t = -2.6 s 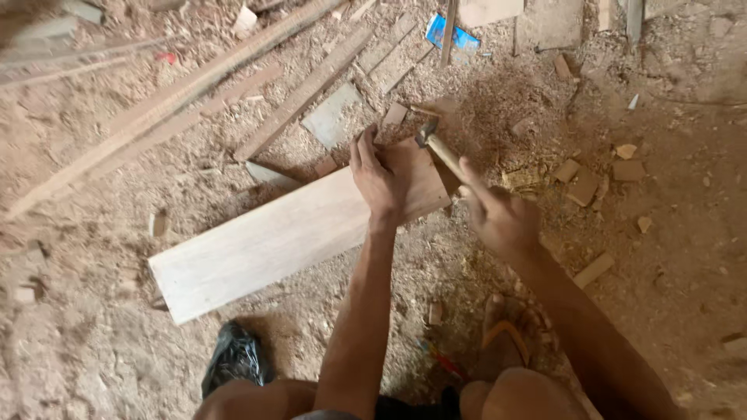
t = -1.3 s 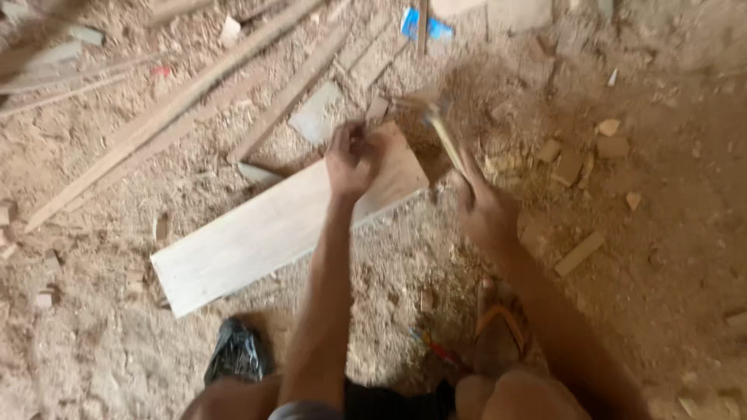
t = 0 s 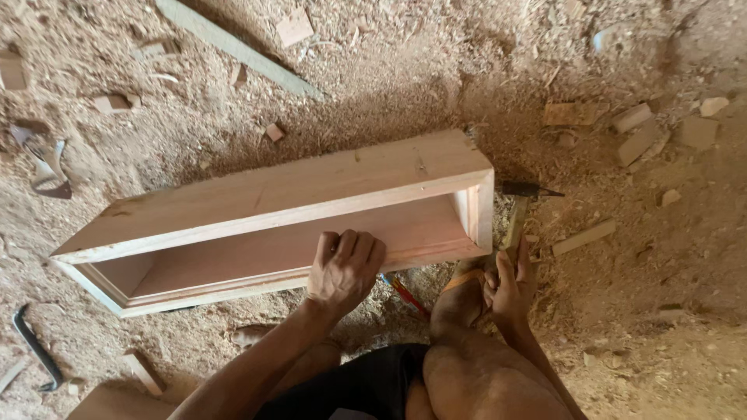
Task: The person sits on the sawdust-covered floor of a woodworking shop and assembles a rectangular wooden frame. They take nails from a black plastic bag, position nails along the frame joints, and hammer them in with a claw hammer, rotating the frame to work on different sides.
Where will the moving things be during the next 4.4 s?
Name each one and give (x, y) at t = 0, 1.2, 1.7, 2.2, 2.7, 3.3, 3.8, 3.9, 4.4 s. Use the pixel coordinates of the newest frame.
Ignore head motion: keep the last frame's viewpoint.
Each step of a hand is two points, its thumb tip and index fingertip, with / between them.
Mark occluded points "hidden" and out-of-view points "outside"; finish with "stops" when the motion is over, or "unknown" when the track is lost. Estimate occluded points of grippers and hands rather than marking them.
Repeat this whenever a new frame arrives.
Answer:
rectangular wooden frame: (286, 228) (269, 215) (279, 207) (247, 188) (231, 135) (248, 145) stops
wooden-handled hammer: (516, 219) (518, 216) (517, 210) (515, 208) (515, 207) (512, 204) (504, 206) (504, 208) (500, 213)
left hand: (372, 246)/(367, 246) (391, 238)/(373, 217) (276, 161)/(278, 150) (248, 125)/(257, 128) (261, 155)/(269, 103) (164, 261)/(159, 259) (161, 245)/(154, 250) (163, 245)/(162, 251) (176, 261)/(176, 246)
right hand: (501, 255)/(520, 230) (502, 249)/(515, 224) (501, 245)/(510, 221) (500, 245)/(502, 226) (499, 241)/(505, 221) (495, 234)/(508, 209) (489, 237)/(501, 211) (488, 238)/(502, 211) (484, 243)/(495, 217)

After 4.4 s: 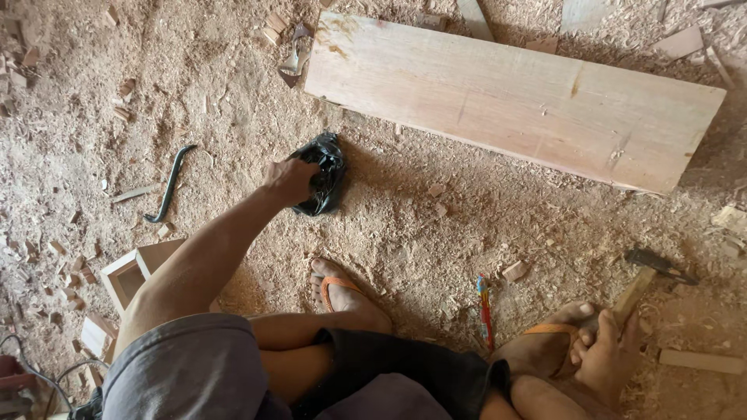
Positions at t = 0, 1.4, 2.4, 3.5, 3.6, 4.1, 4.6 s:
rectangular wooden frame: (509, 103) (509, 103) (509, 103) (509, 103) (509, 103) (494, 96) (485, 94)
wooden-handled hammer: (633, 293) (630, 291) (632, 293) outside outside outside outside
small metal nail: hidden hidden (676, 104) (710, 97) (706, 100) (707, 104) (708, 108)
left hand: (308, 188)/(314, 178) (309, 180)/(306, 180) (667, 110)/(642, 114) (701, 108)/(694, 96) (700, 108)/(689, 99) (632, 80)/(684, 25) (623, 89)/(674, 33)
right hand: (604, 311)/(621, 297) (600, 311)/(615, 296) (603, 317)/(622, 302) outside outside outside outside

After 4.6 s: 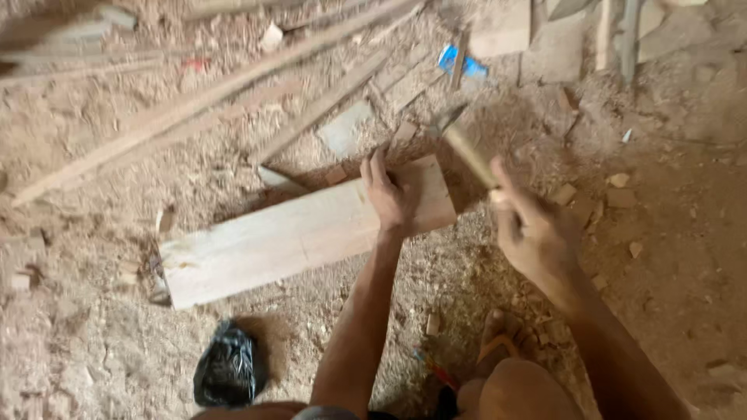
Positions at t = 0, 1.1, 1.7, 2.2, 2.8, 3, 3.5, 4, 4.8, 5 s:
rectangular wooden frame: (307, 232) (310, 232) (293, 194) (290, 195) (302, 219) (315, 228) stops
wooden-handled hammer: (469, 154) (498, 229) (492, 283) (491, 282) (491, 282) (494, 282) (468, 292) (461, 294) (461, 296) (470, 292)
small metal nail: hidden hidden hidden hidden hidden hidden hidden hidden (353, 242) (429, 211)
left hand: (386, 179)/(382, 143) (422, 247)/(395, 185) (350, 126)/(346, 119) (355, 129)/(351, 117) (379, 181)/(367, 156) (381, 226)/(376, 195) (221, 370)/(227, 368) (225, 368)/(224, 370) (348, 252)/(349, 242) (422, 217)/(424, 215)
right hand: (500, 204)/(503, 174) (504, 259)/(508, 235) (501, 312)/(502, 290) (499, 311)/(503, 289) (499, 311)/(502, 289) (498, 310)/(502, 291) (480, 316)/(476, 295) (478, 319)/(475, 300) (477, 321)/(475, 300) (483, 316)/(482, 294)

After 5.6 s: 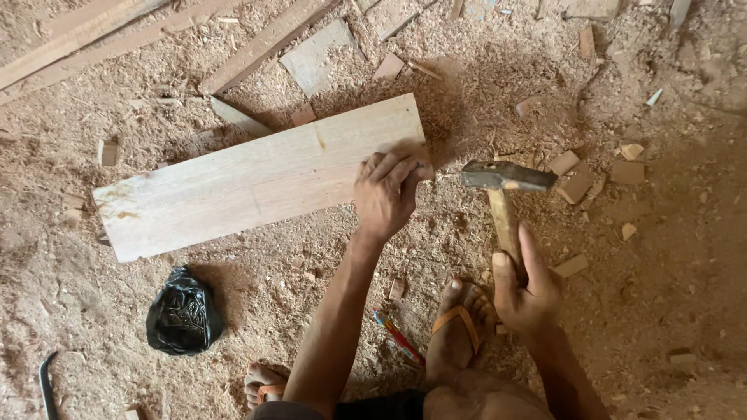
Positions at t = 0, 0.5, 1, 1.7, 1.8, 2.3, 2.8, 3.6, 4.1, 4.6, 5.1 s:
rectangular wooden frame: (264, 180) (264, 180) (250, 184) (246, 184) (247, 186) (247, 187) (253, 180) (209, 145) (221, 158) (233, 171) (244, 182)
wooden-handled hammer: (504, 222) (488, 212) (551, 251) (573, 243) (475, 200) (491, 197) (479, 234) (462, 259) (465, 255) (467, 254) (479, 164)
left hand: (421, 166)/(417, 158) (420, 163)/(424, 152) (360, 129)/(342, 102) (358, 154)/(349, 112) (358, 155)/(351, 114) (360, 154)/(356, 124) (359, 166)/(356, 127) (323, 48)/(327, 34) unknown
right hand: (500, 257)/(517, 223) (484, 238)/(494, 207) (511, 243)/(525, 218) (509, 233)/(519, 212) (488, 227)/(492, 208) (482, 223)/(495, 191) (476, 268)/(482, 243) (465, 289)/(465, 277) (466, 285)/(462, 279) (470, 283)/(464, 277) (477, 191)/(482, 166)

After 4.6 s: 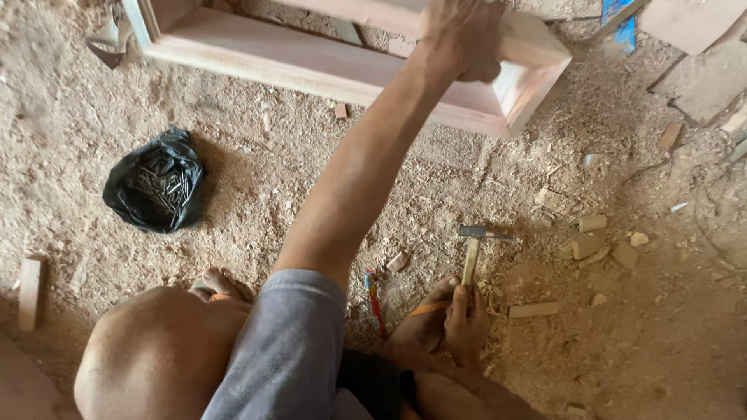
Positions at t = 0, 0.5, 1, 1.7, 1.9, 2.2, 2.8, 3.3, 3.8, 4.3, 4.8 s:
rectangular wooden frame: (328, 65) (328, 86) (334, 91) (336, 92) (338, 90) (341, 120) (324, 172) (322, 161) (320, 110) (327, 131) (326, 122)
wooden-handled hammer: (470, 262) (553, 192) (540, 126) (532, 206) (515, 200) (484, 267) (468, 272) stops
right hand: (463, 289)/(455, 281) (539, 214)/(553, 196) (532, 177)/(557, 145) (517, 224)/(544, 206) (500, 232)/(529, 210) (469, 288)/(486, 271) (458, 293)/(471, 272) (457, 294)/(470, 272) stops

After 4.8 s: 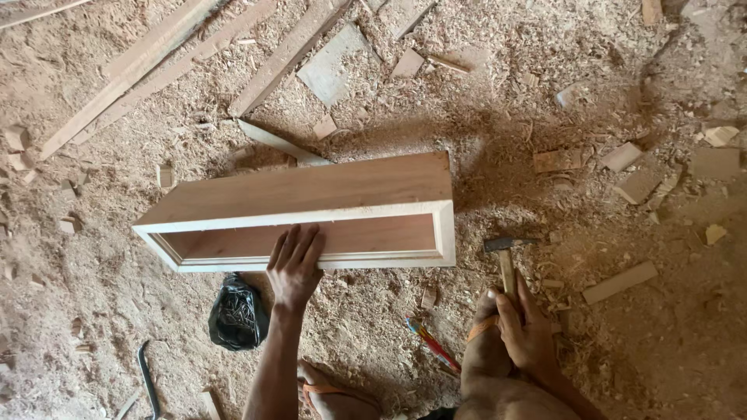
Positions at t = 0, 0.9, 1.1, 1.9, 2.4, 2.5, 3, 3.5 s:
rectangular wooden frame: (301, 216) (310, 210) (309, 210) (325, 237) (282, 205) (284, 205) (351, 236) (367, 226)
wooden-handled hammer: (508, 272) (494, 180) (471, 186) (532, 237) (524, 231) (531, 231) (547, 249) (547, 249)
left hand: (303, 240)/(322, 232) (306, 234)/(313, 228) (308, 233)/(313, 228) (259, 272)/(244, 239) (212, 212)/(223, 193) (210, 197)/(228, 184) (311, 166)/(319, 176) (345, 163)/(341, 166)
right hand: (503, 301)/(516, 271) (486, 216)/(495, 188) (473, 211)/(478, 182) (523, 267)/(540, 234) (515, 262)/(534, 231) (518, 259)/(541, 229) (443, 232)/(446, 213) (448, 232)/(457, 216)

